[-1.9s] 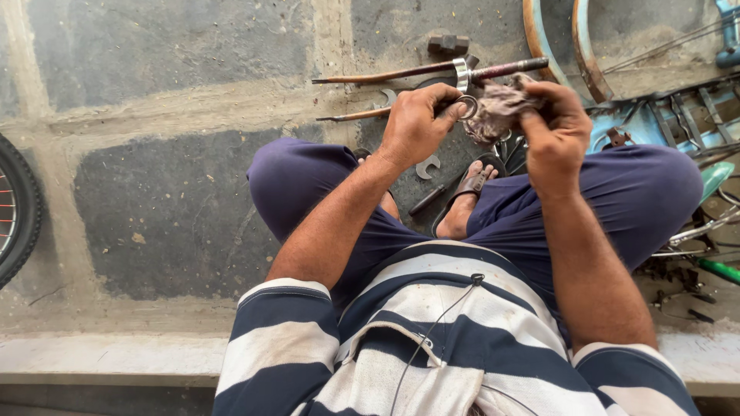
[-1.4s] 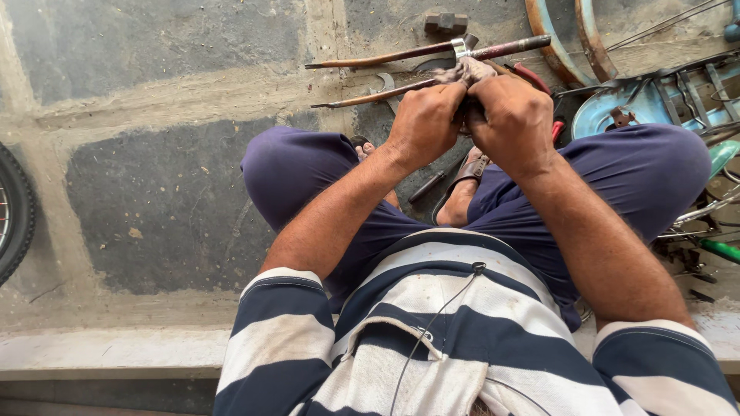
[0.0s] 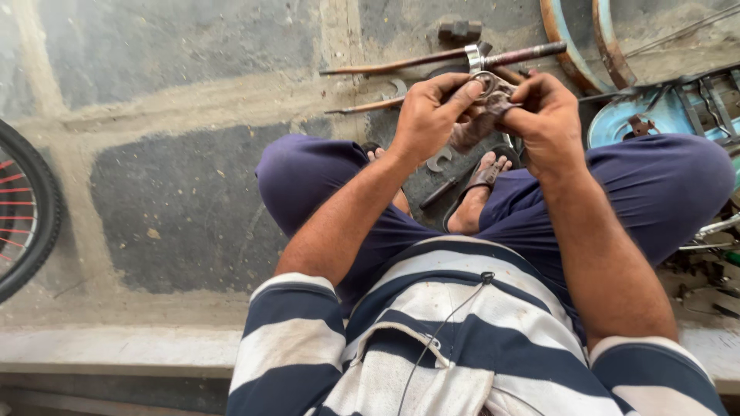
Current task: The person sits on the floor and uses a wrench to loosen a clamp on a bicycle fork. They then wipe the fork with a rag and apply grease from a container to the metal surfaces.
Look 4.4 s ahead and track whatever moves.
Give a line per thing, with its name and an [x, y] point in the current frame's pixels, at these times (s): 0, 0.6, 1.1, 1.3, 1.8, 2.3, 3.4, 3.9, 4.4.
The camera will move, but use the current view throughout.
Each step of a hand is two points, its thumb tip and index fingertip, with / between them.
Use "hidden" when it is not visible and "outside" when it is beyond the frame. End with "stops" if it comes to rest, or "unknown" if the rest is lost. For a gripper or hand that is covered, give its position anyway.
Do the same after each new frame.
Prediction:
small metal bearing ring: [483, 83] [482, 94] [485, 103] [480, 109] [481, 99] [483, 105] hidden [489, 112] [499, 108]
dirty pinkish rag: [483, 113] [488, 100] [490, 103] [503, 87] [515, 108] [492, 105] [494, 94] [517, 64] [484, 95]
left hand: [478, 88]/[482, 81] [479, 99]/[477, 93] [479, 111]/[474, 110] [473, 120]/[467, 116] [479, 106]/[487, 101] [479, 118]/[483, 106] [474, 137]/[475, 130] [480, 128]/[485, 113] [481, 124]/[494, 103]
right hand: [500, 107]/[514, 94] [488, 106]/[497, 84] [491, 108]/[488, 93] [488, 109]/[489, 92] [543, 88]/[568, 57] [493, 112]/[499, 94] [492, 124]/[489, 118] [498, 115]/[505, 104] [499, 109]/[511, 95]

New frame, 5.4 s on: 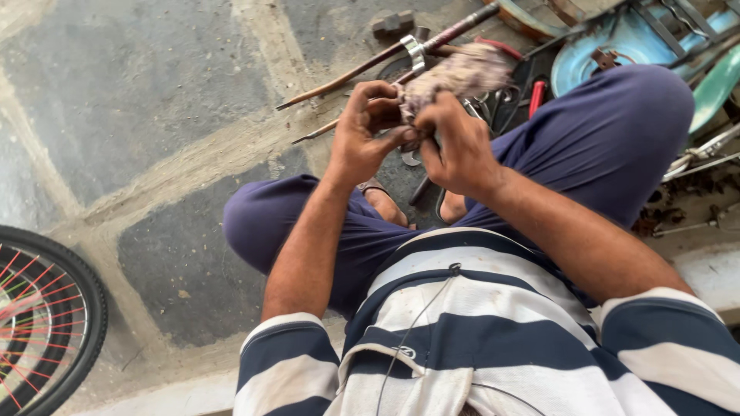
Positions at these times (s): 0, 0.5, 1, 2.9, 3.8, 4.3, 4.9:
small metal bearing ring: [414, 100] [409, 97] [438, 121] [417, 104] hidden hidden hidden
dirty pinkish rag: [451, 79] [406, 129] [430, 170] [401, 149] stops
yellow grease container: hidden hidden hidden hidden [633, 22] [454, 82] [465, 97]
red round lid: hidden hidden hidden hidden outside [435, 102] [427, 103]
left hand: [414, 134]/[394, 92] [411, 108]/[403, 99] [440, 132]/[437, 125] [398, 122]/[390, 108] [534, 144]/[506, 17] [473, 125]/[418, 56] [477, 140]/[438, 64]
right hand: [424, 133]/[424, 115] [416, 157]/[404, 142] [437, 207]/[430, 202] outside [605, 19]/outside [466, 158]/[494, 22] [495, 159]/[514, 13]

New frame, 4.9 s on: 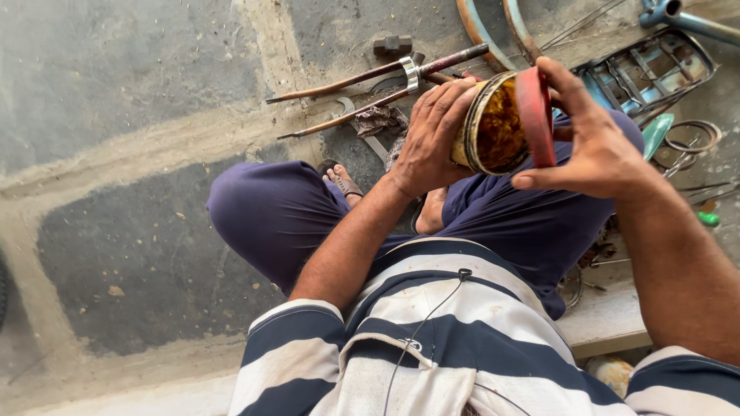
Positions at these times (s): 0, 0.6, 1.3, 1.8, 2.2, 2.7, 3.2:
yellow grease container: [488, 125] [500, 83] [453, 73] [514, 84] [539, 103] [516, 104] [525, 98]
red round lid: [535, 118] [656, 246] [573, 289] [623, 250] stops
left hand: [489, 167]/[472, 91] [488, 169]/[434, 63] [452, 146]/[390, 71] [487, 154]/[433, 68] [496, 156]/[467, 89] [487, 147]/[452, 89] [484, 145]/[476, 107]
right hand: [518, 185]/[544, 56] [630, 261]/[659, 228] [586, 274]/[574, 267] [672, 197]/[686, 191] [550, 120]/[543, 112] [558, 118]/[563, 84] [478, 152]/[480, 135]

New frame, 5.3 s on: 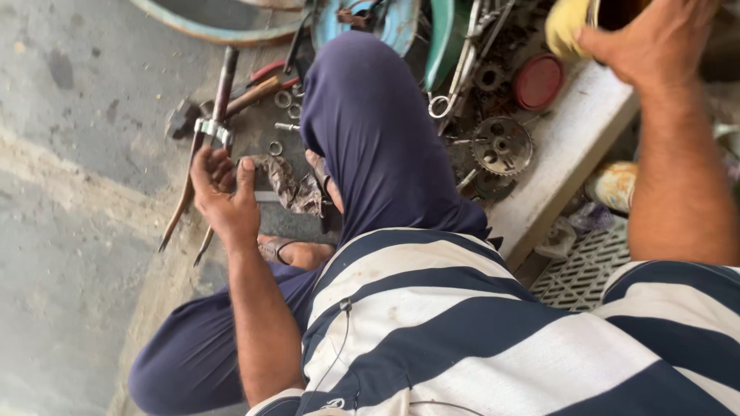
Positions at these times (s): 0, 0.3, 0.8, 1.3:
yellow grease container: hidden [570, 84] [559, 109] hidden
left hand: [249, 158]/[211, 145] [255, 170]/[242, 174] [293, 164]/[283, 163] [296, 140]/[265, 134]

